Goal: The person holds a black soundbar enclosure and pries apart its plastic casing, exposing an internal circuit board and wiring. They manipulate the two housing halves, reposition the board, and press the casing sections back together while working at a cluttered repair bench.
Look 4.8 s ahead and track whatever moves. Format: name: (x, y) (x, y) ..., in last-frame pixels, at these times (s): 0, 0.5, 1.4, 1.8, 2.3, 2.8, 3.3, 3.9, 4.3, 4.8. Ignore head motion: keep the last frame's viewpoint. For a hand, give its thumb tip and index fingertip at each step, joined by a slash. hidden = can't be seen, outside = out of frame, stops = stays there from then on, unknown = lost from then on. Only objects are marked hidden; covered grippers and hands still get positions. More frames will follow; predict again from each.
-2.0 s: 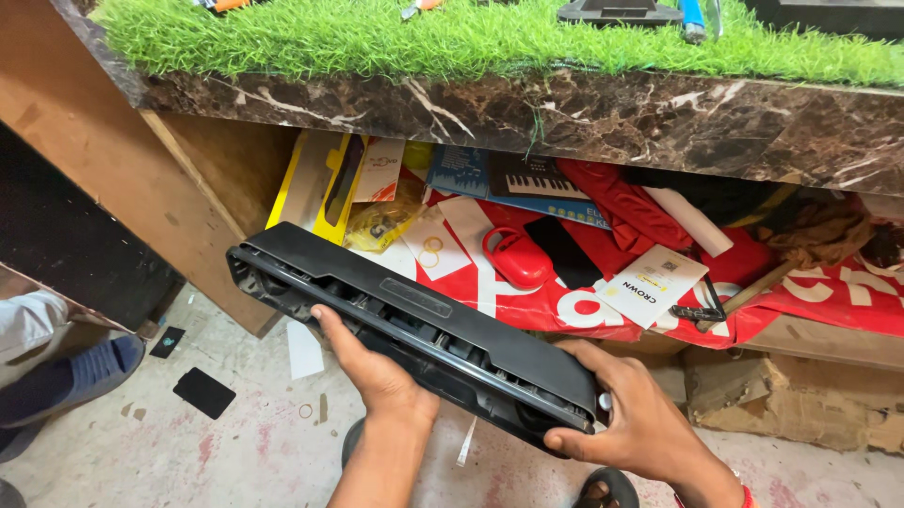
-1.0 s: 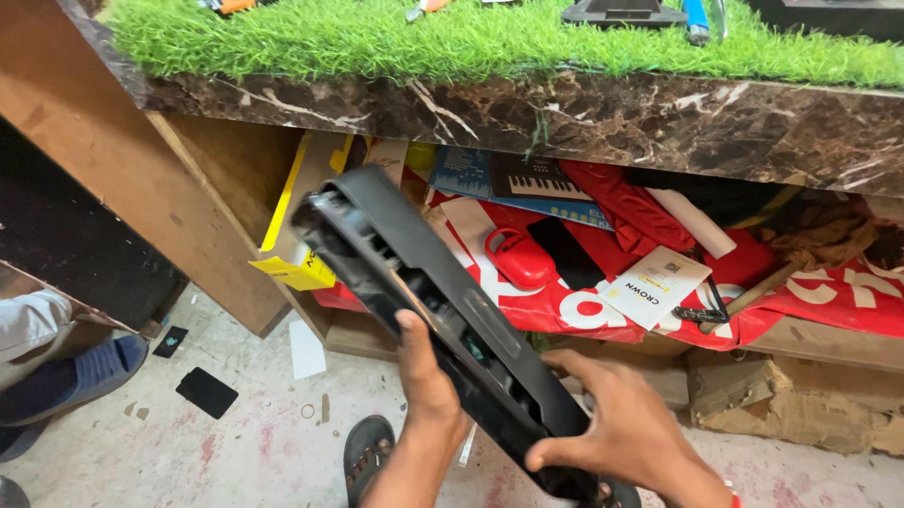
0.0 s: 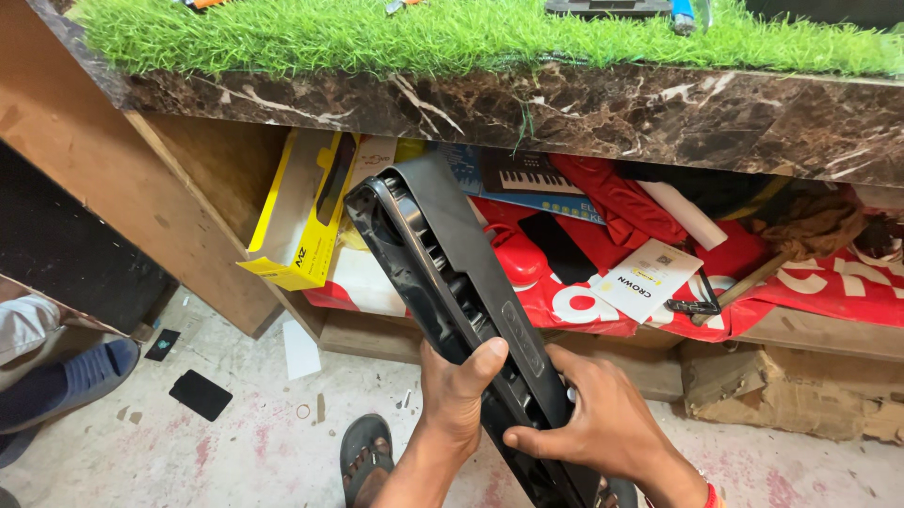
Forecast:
black soundbar housing shell: (501, 313) (504, 312) (492, 315) (492, 316) (485, 317) stops
black soundbar front panel: (455, 333) (457, 334) (446, 335) (449, 333) (449, 334) (448, 334) (450, 334) (436, 347) (435, 348) (425, 347)
left hand: (499, 346)/(497, 310) (503, 353)/(500, 307) (495, 358)/(492, 315) (436, 315)/(477, 299) (437, 311)/(472, 300) (436, 307)/(472, 296) (433, 305)/(472, 297) (407, 323)/(469, 311) (400, 334)/(460, 304) (398, 348)/(466, 313)
right hand: (508, 437)/(538, 378) (518, 438)/(533, 368) (510, 443)/(524, 369) (504, 438)/(523, 375) (496, 436)/(518, 378) (495, 435)/(516, 376) (494, 430)/(512, 347) (489, 458)/(505, 354) (491, 464)/(506, 358) (493, 472)/(507, 356)

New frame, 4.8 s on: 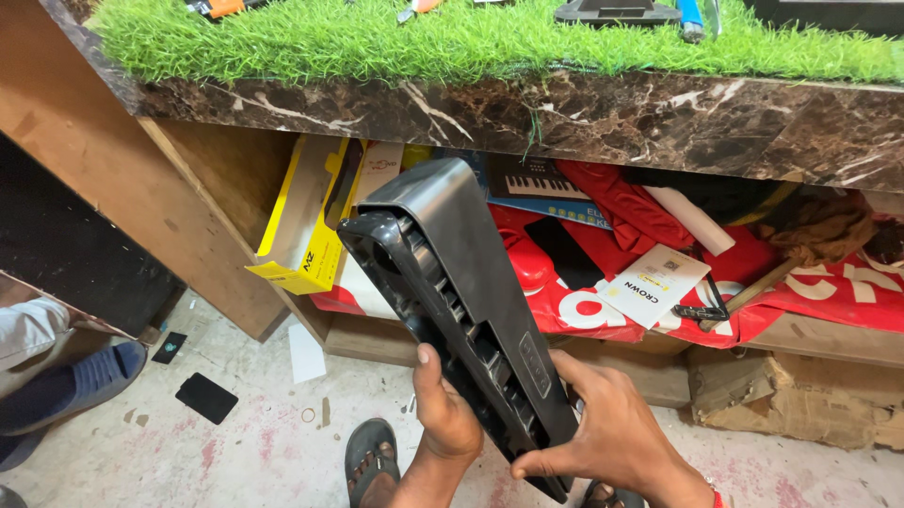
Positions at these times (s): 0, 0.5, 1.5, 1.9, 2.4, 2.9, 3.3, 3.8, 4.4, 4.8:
black soundbar housing shell: (504, 316) (537, 288) (545, 291) (545, 290) (545, 291) (539, 291) (539, 290) (539, 290) (541, 290) (527, 320)
black soundbar front panel: (446, 344) (493, 345) (491, 350) (492, 350) (493, 347) (486, 348) (486, 346) (486, 344) (486, 343) (477, 341)
left hand: (421, 345)/(487, 311) (473, 368)/(503, 328) (479, 373)/(509, 334) (481, 372)/(512, 335) (480, 373)/(512, 342) (473, 370)/(504, 340) (472, 371)/(506, 338) (473, 369)/(506, 337) (473, 368)/(507, 336) (441, 334)/(493, 319)
right hand: (516, 470)/(527, 354) (517, 460)/(525, 367) (530, 465)/(533, 361) (530, 467)/(535, 362) (531, 469)/(533, 364) (524, 471)/(525, 365) (523, 470)/(526, 363) (522, 470)/(528, 364) (523, 470)/(527, 363) (518, 475)/(530, 382)

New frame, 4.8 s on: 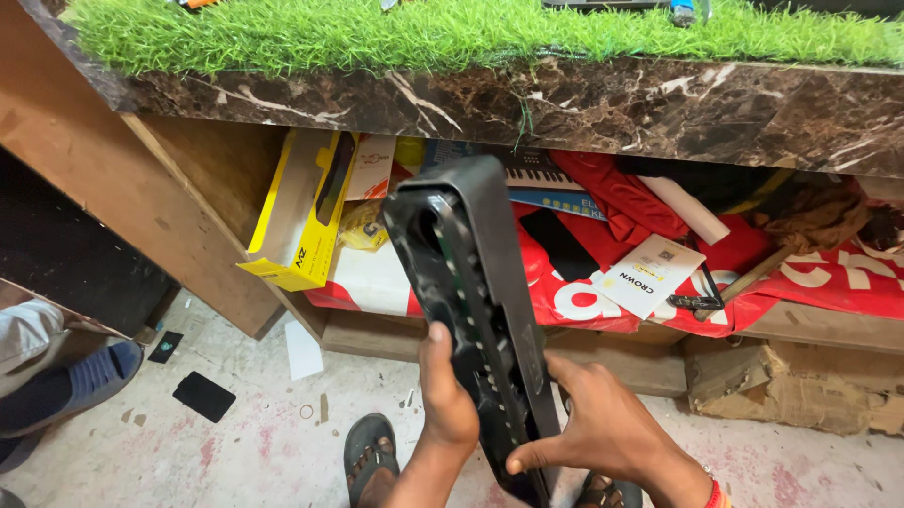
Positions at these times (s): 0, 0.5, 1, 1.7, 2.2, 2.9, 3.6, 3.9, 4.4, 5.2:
black soundbar housing shell: (517, 310) (511, 328) (508, 335) (509, 348) (513, 341) (541, 348) (552, 351) (556, 353) (551, 344) (558, 334)
black soundbar front panel: (466, 333) (469, 345) (465, 349) (473, 365) (468, 350) (488, 357) (497, 357) (501, 358) (477, 346) (463, 346)
left hand: (429, 327)/(483, 310) (424, 306)/(486, 300) (421, 305)/(484, 302) (427, 310)/(464, 310) (489, 341)/(476, 306) (512, 376)/(513, 324) (521, 380)/(526, 328) (524, 386)/(531, 323) (475, 353)/(506, 312) (440, 362)/(510, 316)
right hand: (508, 467)/(521, 373) (506, 451)/(524, 371) (498, 451)/(517, 374) (502, 410)/(528, 366) (509, 382)/(514, 364) (523, 407)/(509, 380) (536, 410)/(518, 385) (547, 413)/(531, 380) (545, 383)/(523, 350) (598, 377)/(540, 347)

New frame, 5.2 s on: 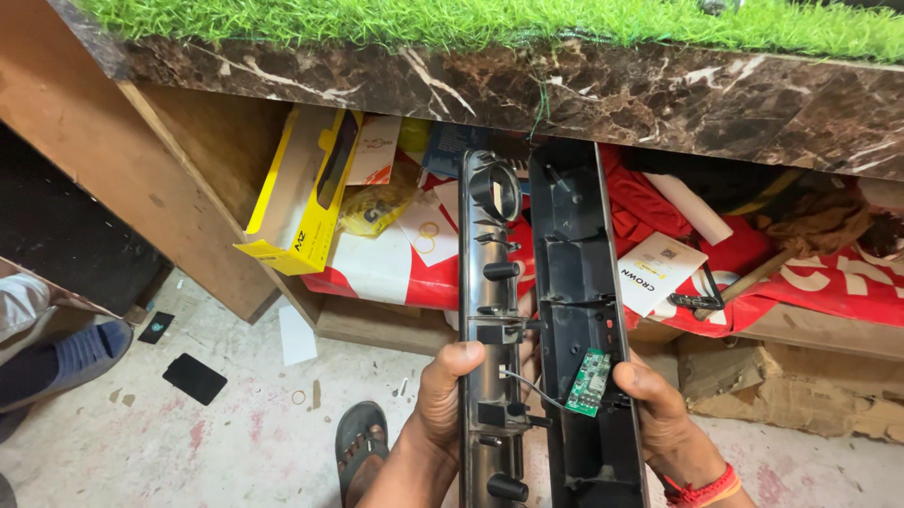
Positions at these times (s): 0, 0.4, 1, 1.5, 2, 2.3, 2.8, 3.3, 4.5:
black soundbar front panel: (492, 330) (481, 330) (483, 331) (496, 338) (475, 356) (472, 357) stops
left hand: (472, 345)/(537, 302) (462, 345)/(529, 313) (462, 350)/(541, 305) (496, 338)/(532, 298) (480, 332)/(487, 301) (477, 330)/(499, 335) (465, 330)/(506, 359) (460, 322)/(507, 344) (462, 327)/(525, 325)
right hand: (628, 367)/(562, 335) (621, 369)/(559, 339) (618, 370)/(551, 334) (586, 362)/(556, 332) (574, 350)/(556, 332) (590, 355)/(540, 332) (622, 353)/(551, 324) (615, 343)/(556, 332) (605, 335)/(560, 333)

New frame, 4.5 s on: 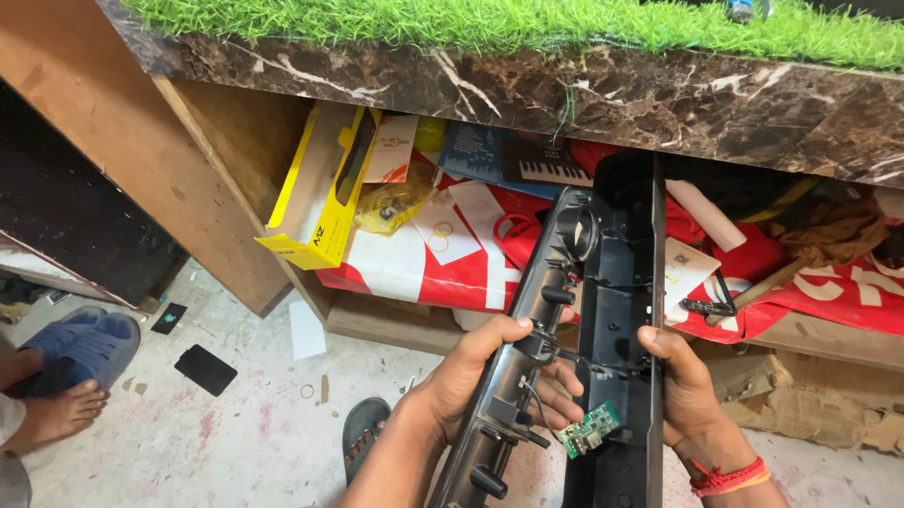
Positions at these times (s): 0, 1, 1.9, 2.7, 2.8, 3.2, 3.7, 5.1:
black soundbar housing shell: (623, 333) (625, 334) (610, 335) (599, 329) (598, 328) (583, 331) (578, 325) (568, 328)
black soundbar front panel: (523, 347) (527, 348) (513, 332) (499, 324) (500, 323) (511, 325) (520, 323) (522, 328)
left hand: (522, 317)/(573, 318) (525, 321)/(579, 323) (499, 305)/(566, 350) (493, 308)/(555, 345) (493, 310)/(548, 332) (505, 309)/(544, 303) (530, 312)/(546, 305) (526, 299)/(535, 299)
right hand: (647, 330)/(600, 328) (649, 329)/(603, 327) (623, 334)/(591, 343) (606, 334)/(567, 351) (609, 332)/(569, 346) (577, 349)/(552, 349) (571, 335)/(540, 338) (574, 333)/(553, 338)

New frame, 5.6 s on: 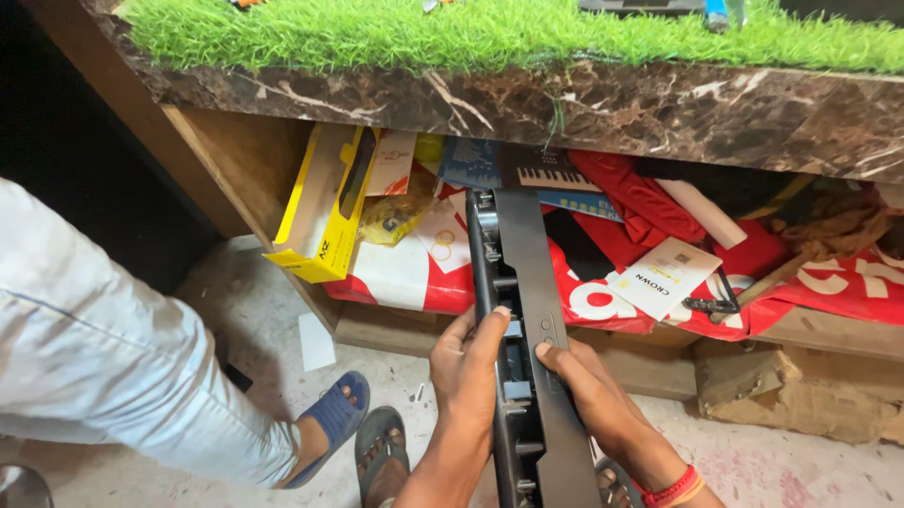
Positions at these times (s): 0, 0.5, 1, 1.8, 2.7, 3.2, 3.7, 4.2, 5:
black soundbar housing shell: (547, 341) (552, 337) (548, 338) (538, 322) (539, 325) (537, 325) (541, 323) (541, 323) (534, 326)
black soundbar front panel: (496, 344) (504, 340) (501, 340) (491, 324) (492, 327) (489, 326) stops
left hand: (498, 309)/(508, 305) (511, 313)/(511, 308) (508, 310)/(507, 304) (497, 298)/(498, 293) (492, 293)/(498, 284) (490, 294)/(495, 283) stops
right hand: (548, 347)/(525, 356) (553, 345)/(530, 351) (551, 345)/(527, 352) (541, 328)/(523, 330) (537, 335)/(521, 338) (536, 335)/(519, 336) (546, 333)/(528, 325) (547, 331)/(529, 326) (537, 334)/(524, 329)

